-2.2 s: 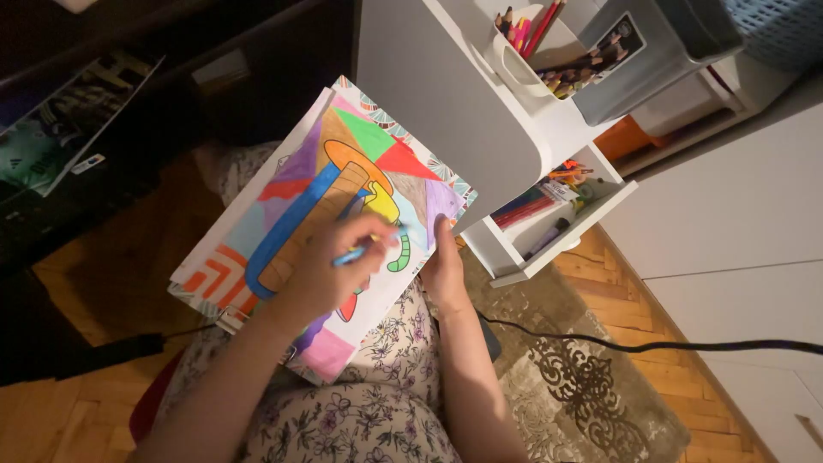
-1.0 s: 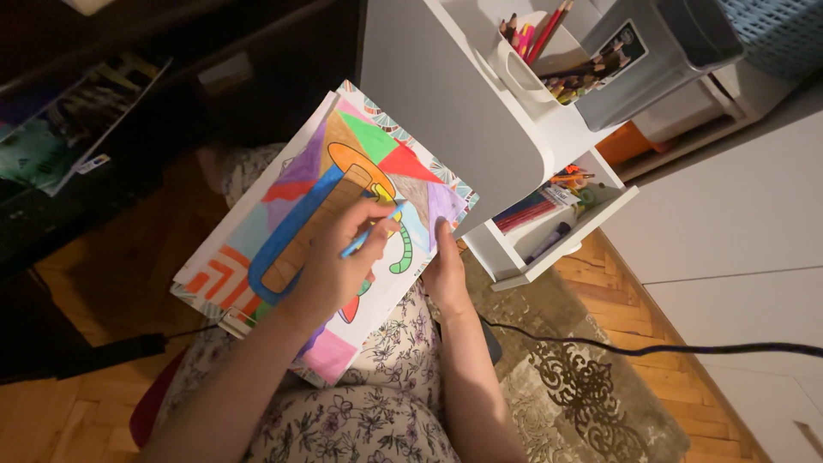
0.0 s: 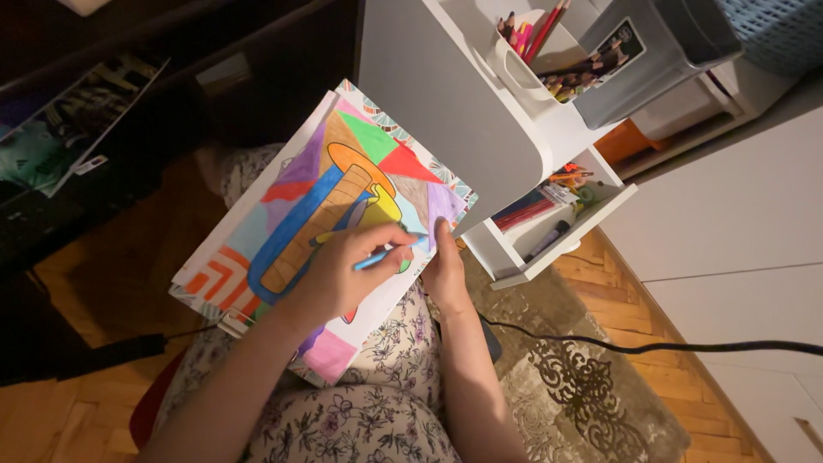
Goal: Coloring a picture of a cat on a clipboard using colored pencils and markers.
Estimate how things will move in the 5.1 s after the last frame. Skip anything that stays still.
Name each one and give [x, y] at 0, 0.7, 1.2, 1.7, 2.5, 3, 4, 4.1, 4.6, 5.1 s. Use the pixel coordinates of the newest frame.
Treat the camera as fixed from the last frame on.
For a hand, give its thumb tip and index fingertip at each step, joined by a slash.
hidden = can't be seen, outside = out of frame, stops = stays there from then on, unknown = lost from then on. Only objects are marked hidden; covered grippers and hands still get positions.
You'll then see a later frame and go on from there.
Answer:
short light blue pencil: [386, 255] [360, 239] [351, 231] [358, 230] [359, 232] [368, 252] [375, 264] [383, 273] stops
left hand: [408, 256]/[409, 242] [381, 236]/[380, 220] [372, 223]/[377, 212] [377, 224]/[384, 213] [381, 225]/[386, 218] [393, 247]/[390, 238] [397, 258]/[393, 247] [404, 274]/[405, 260] [401, 274]/[400, 259] [397, 270]/[397, 256]

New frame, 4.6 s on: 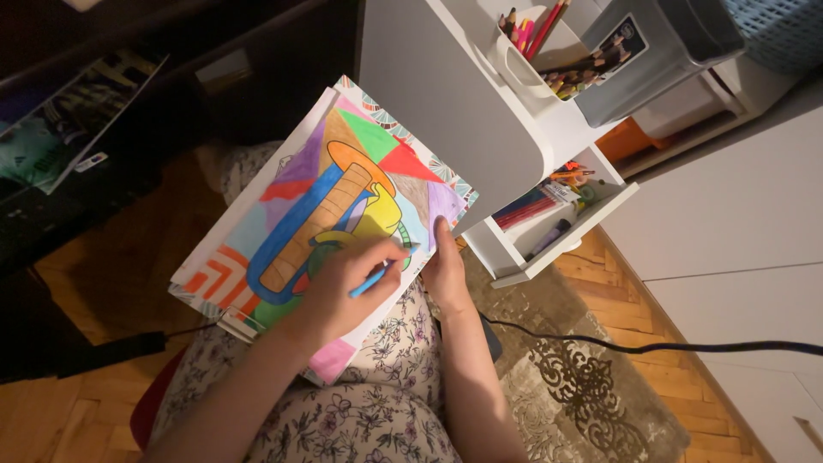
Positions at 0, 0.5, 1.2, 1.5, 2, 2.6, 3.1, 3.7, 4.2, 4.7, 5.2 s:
short light blue pencil: [381, 273] [380, 274] [386, 283] [364, 279] [365, 281] [373, 285] [383, 298] [391, 297] [375, 293] [385, 295] [390, 297]
left hand: [400, 273]/[400, 257] [396, 269]/[397, 255] [404, 280]/[404, 266] [387, 270]/[385, 251] [385, 266]/[380, 252] [395, 269]/[389, 263] [405, 284]/[401, 269] [413, 286]/[407, 277] [399, 279]/[398, 261] [405, 287]/[405, 272] [409, 289]/[405, 281]

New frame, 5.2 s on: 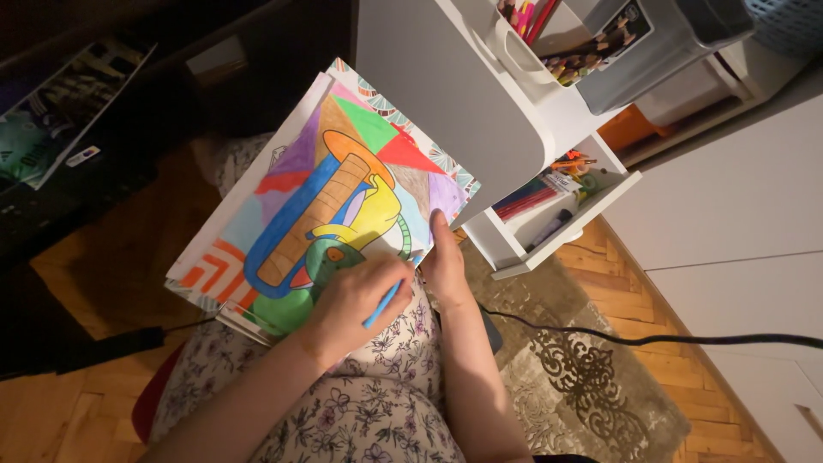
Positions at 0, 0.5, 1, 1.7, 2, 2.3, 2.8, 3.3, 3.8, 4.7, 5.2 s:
short light blue pencil: [390, 295] [389, 287] [383, 282] [376, 276] [379, 273] [382, 273] [387, 275] [384, 271] [384, 276] [381, 285] [388, 284]
left hand: [409, 287]/[405, 279] [408, 283]/[404, 274] [404, 278]/[400, 268] [400, 268]/[395, 261] [403, 269]/[399, 259] [407, 268]/[403, 261] [410, 273]/[403, 266] [409, 266]/[403, 262] [407, 274]/[403, 267] [400, 277]/[397, 264] [407, 279]/[406, 263]

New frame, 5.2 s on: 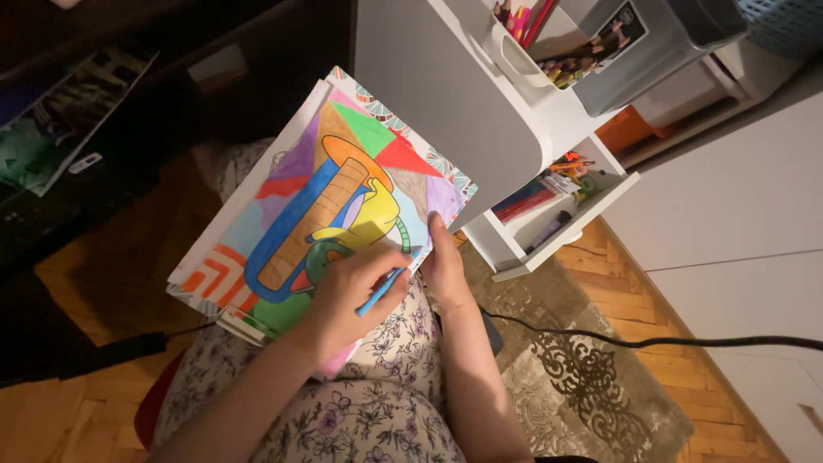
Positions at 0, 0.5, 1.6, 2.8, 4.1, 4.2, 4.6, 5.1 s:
short light blue pencil: [387, 284] [375, 272] [367, 278] [358, 263] [359, 268] [354, 269] [361, 267] [272, 179]
left hand: [406, 279]/[405, 264] [396, 265]/[393, 254] [392, 262]/[390, 247] [388, 252]/[384, 241] [384, 252]/[378, 244] [385, 255]/[382, 249] [372, 242]/[410, 237] [276, 113]/[254, 63]
right hand: [441, 220]/[412, 215] [438, 220]/[412, 211] [440, 218]/[413, 208] [439, 220]/[416, 210] [439, 220]/[414, 212] [440, 221]/[412, 214] [441, 222]/[426, 214] [457, 212]/[422, 200]

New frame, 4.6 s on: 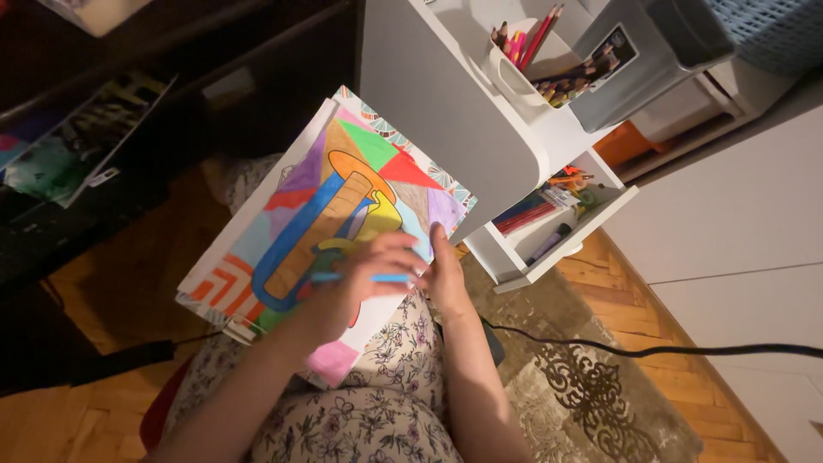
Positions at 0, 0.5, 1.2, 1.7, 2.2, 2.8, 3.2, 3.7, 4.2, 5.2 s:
clipboard with cat coloring picture: [329, 238] [337, 232] [345, 234] [347, 231] [353, 233] [356, 239] [356, 239] [353, 244] [345, 247] [331, 253]
short light blue pencil: [364, 278] [279, 192] hidden hidden [539, 66] hidden hidden hidden hidden hidden
left hand: [375, 254]/[413, 249] [283, 130]/[263, 83] [370, 197]/[386, 152] [550, 267]/[551, 245] [511, 73]/[529, 53] [534, 70]/[535, 72] [542, 69]/[546, 75] [540, 83]/[558, 81] [540, 66]/[555, 63] outside
right hand: [444, 234]/[429, 226] [459, 224]/[425, 211] [470, 225]/[429, 202] [477, 226]/[440, 202] [486, 229]/[444, 205] [497, 240]/[449, 209] [502, 244]/[450, 208] [503, 248]/[454, 207] [495, 248]/[446, 213] [470, 253]/[429, 228]

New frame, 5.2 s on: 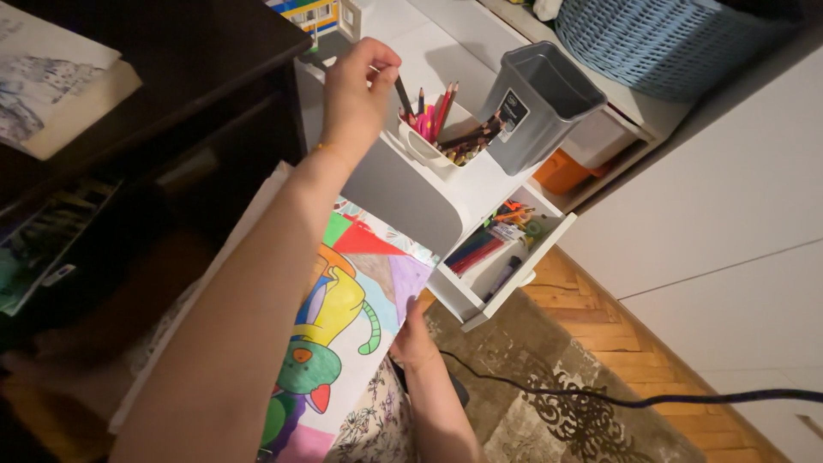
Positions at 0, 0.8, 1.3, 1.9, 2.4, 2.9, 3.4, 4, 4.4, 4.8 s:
clipboard with cat coloring picture: [278, 324] [278, 313] [285, 314] [276, 305] [279, 303] [276, 304] [269, 304] [263, 304] [269, 305] [268, 309]
long dark navy pencil: [404, 99] [366, 93] [332, 88] [313, 355] [325, 405] [335, 393] [332, 393] [322, 405] [289, 395] [265, 400]
left hand: [394, 68]/[393, 60] [440, 86]/[436, 84] [324, 122]/[313, 119] [338, 339]/[333, 331] [356, 363]/[346, 344] [365, 364]/[362, 351] [361, 363]/[354, 359] [354, 370]/[344, 367] [316, 352]/[308, 321] [304, 349]/[301, 318]
right hand: [415, 300]/[376, 281] [410, 299]/[368, 285] [408, 293]/[369, 282] [400, 297]/[364, 287] [399, 297]/[367, 288] [392, 298]/[368, 287] [386, 298]/[360, 304] [383, 296]/[359, 309] [358, 340]/[348, 315] [358, 303]/[351, 275]

